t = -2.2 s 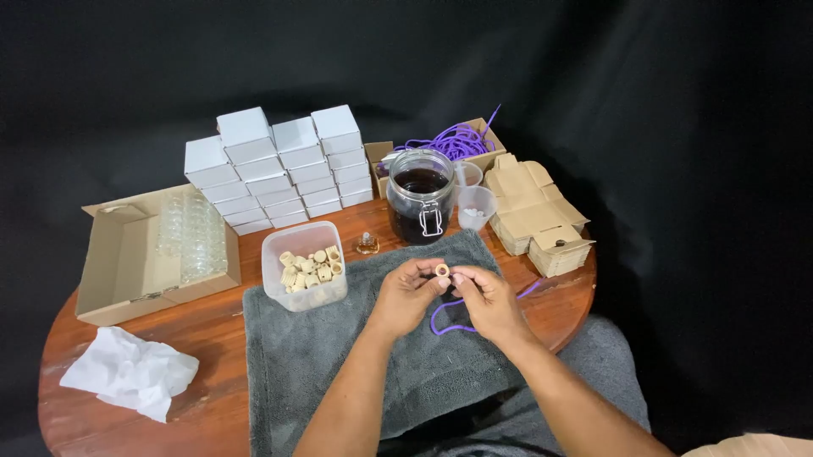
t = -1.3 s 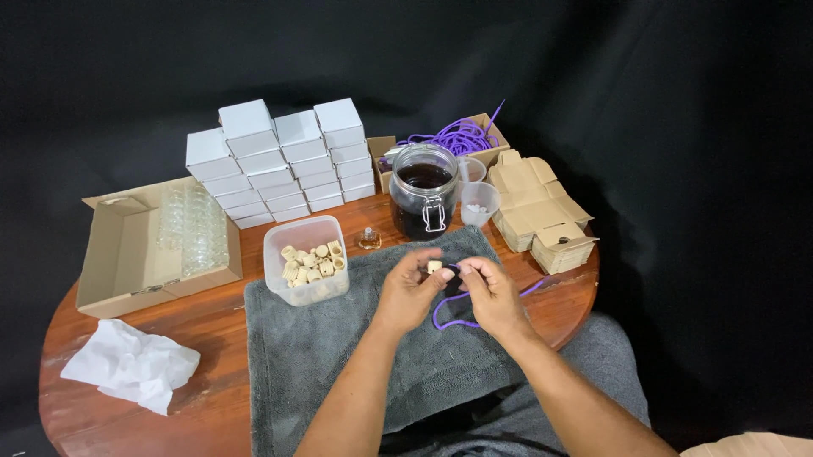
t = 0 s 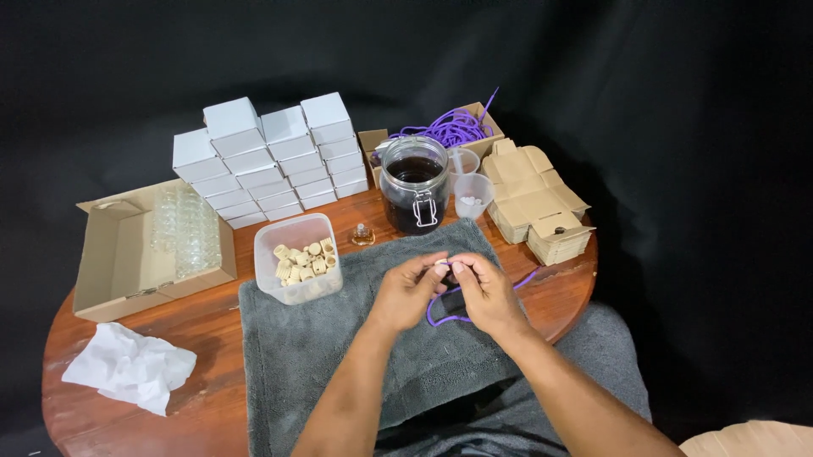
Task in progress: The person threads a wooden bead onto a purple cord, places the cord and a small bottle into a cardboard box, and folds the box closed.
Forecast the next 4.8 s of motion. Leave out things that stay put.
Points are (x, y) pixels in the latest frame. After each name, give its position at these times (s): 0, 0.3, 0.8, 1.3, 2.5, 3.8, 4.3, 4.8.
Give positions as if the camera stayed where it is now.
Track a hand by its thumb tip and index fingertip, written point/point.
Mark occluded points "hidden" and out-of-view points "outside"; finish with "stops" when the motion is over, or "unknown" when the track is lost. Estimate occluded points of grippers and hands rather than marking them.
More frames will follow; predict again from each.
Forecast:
left hand: (442, 269)/(446, 253) (432, 263)/(432, 240) (436, 269)/(440, 248) stops

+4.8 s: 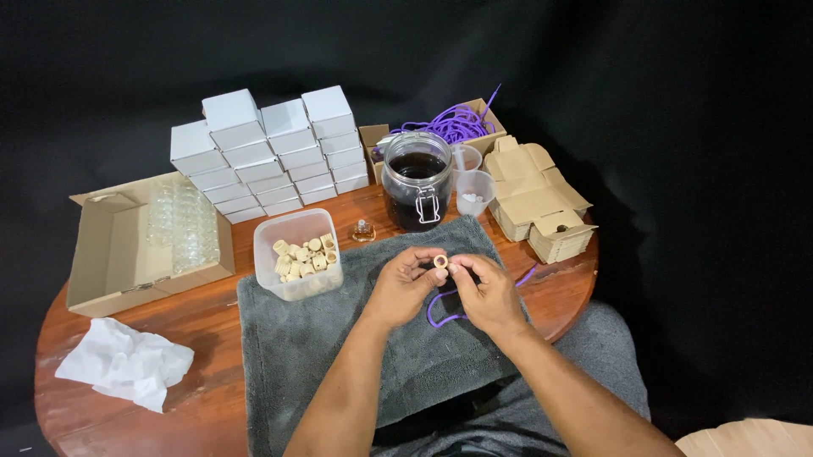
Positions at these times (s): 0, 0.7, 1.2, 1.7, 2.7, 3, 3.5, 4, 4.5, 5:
purple cord: (431, 314) (429, 313) (429, 313) (429, 314) (428, 316) (428, 316) (434, 327) (441, 316) (444, 307) (448, 305)
left hand: (447, 273)/(442, 252) (451, 273)/(447, 253) (431, 260)/(440, 255) (422, 256)/(432, 258) (438, 262)/(445, 255) (436, 262)/(438, 260) (446, 276)/(441, 258) (441, 269)/(438, 252) (435, 262)/(433, 244) (432, 263)/(433, 244)
right hand: (454, 265)/(449, 262) (457, 268)/(446, 253) (455, 271)/(445, 258) (447, 276)/(444, 255) (459, 266)/(447, 251) (454, 267)/(446, 259) (459, 263)/(452, 262) (472, 256)/(465, 258) (462, 254)/(459, 239) (453, 266)/(449, 263)

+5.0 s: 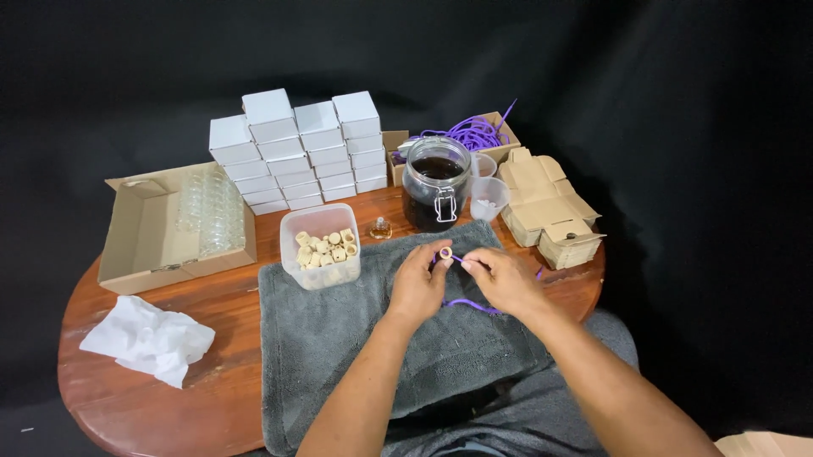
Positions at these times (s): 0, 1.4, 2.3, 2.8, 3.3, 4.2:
wooden bead: (446, 253) (444, 252) (441, 251) (440, 250) (425, 247) (432, 251)
purple cord: (460, 302) (466, 288) (472, 281) (474, 281) (472, 278) (449, 263)
left hand: (447, 261)/(449, 243) (446, 262)/(447, 244) (443, 260)/(445, 242) (440, 259)/(442, 240) (429, 254)/(427, 240) (476, 271)/(489, 282)
right hand: (466, 265)/(463, 262) (514, 278)/(511, 275) (535, 290)/(534, 287) (535, 300)/(531, 298) (530, 307)/(526, 305) (483, 285)/(478, 282)

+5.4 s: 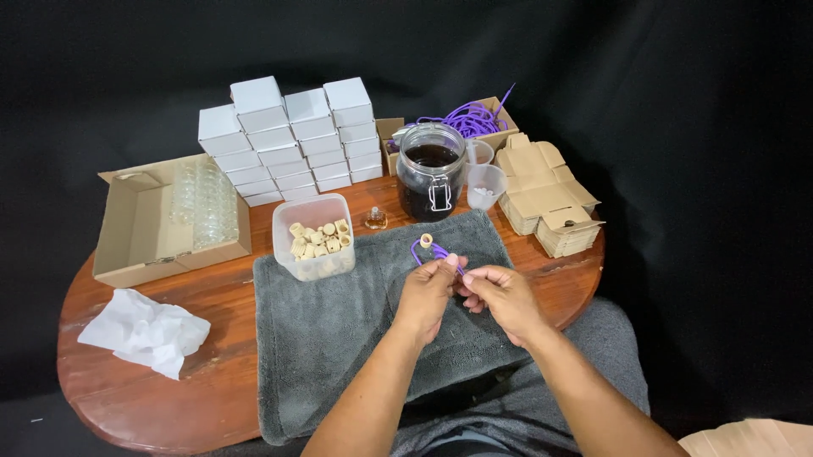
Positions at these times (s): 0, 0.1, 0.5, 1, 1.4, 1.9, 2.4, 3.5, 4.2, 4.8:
wooden bead: (426, 240) (426, 239) (426, 239) (426, 241) (426, 241) (425, 242) (424, 241) (430, 255) (436, 251) (457, 257)
purple cord: (438, 253) (439, 252) (439, 252) (440, 252) (440, 253) (441, 254) (449, 279) (455, 309) (462, 322) (466, 321)
left hand: (456, 256)/(467, 259) (456, 257)/(467, 260) (457, 258)/(466, 261) (463, 262)/(473, 266) (460, 264)/(470, 268) (451, 262)/(464, 267) (446, 262)/(459, 268) (443, 259)/(456, 264) (444, 261)/(458, 265) (459, 271)/(468, 276)
right hand: (464, 278)/(460, 280) (463, 279)/(459, 279) (462, 279)/(458, 284) (462, 283)/(455, 285) (462, 282)/(453, 287) (458, 294)/(453, 304) (462, 320)/(477, 336) (477, 371)/(490, 387) (485, 393)/(505, 413) (510, 331)/(507, 316)

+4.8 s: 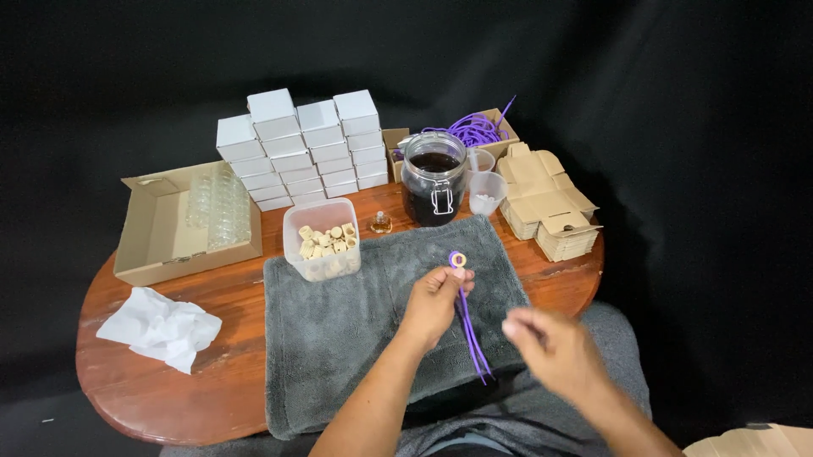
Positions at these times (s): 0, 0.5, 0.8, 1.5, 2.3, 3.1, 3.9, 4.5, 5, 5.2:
wooden bead: (459, 259) (470, 264) (477, 267) (477, 265) (471, 258) (441, 244) (433, 244) stops
purple cord: (467, 321) (469, 327) (471, 331) (470, 330) (471, 329) (455, 278) stops
left hand: (461, 272)/(470, 277) (467, 277)/(473, 291) (469, 283)/(473, 297) (473, 286)/(476, 299) (471, 280)/(477, 292) (443, 247)/(441, 258) (338, 226)/(341, 228) (345, 193)/(349, 216) (345, 218)/(340, 226) (341, 208)/(336, 211)
right hand: (509, 329)/(507, 316) (465, 270)/(461, 261) (471, 272)/(467, 260) (481, 267)/(467, 251) (477, 259)/(462, 247) (449, 307)/(445, 290) stops

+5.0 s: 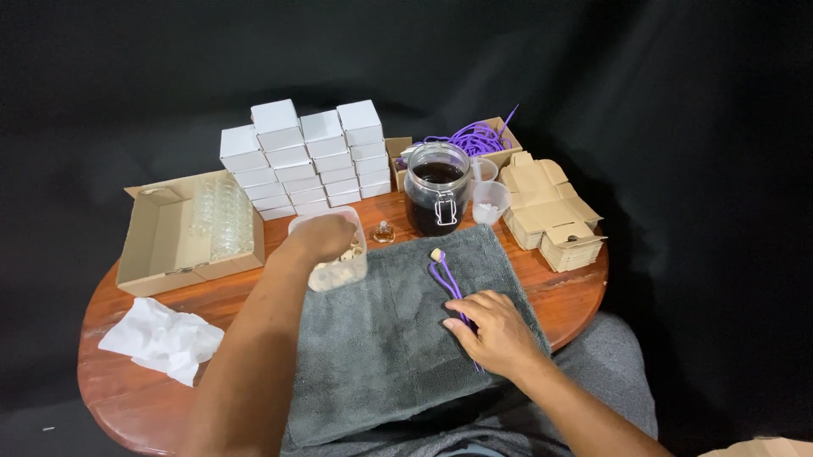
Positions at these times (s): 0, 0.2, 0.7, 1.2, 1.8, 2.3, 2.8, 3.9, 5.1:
clear plastic tub of wooden beads: (330, 250) (330, 250) (332, 253) (369, 274) stops
left hand: (349, 229)/(343, 236) (344, 219)/(339, 222) (301, 245)/(306, 236) (344, 268)/(346, 252) (378, 275)/(365, 272) (373, 277)/(371, 277) (370, 276)/(377, 274) (368, 273)/(374, 277) (368, 270)/(377, 267)

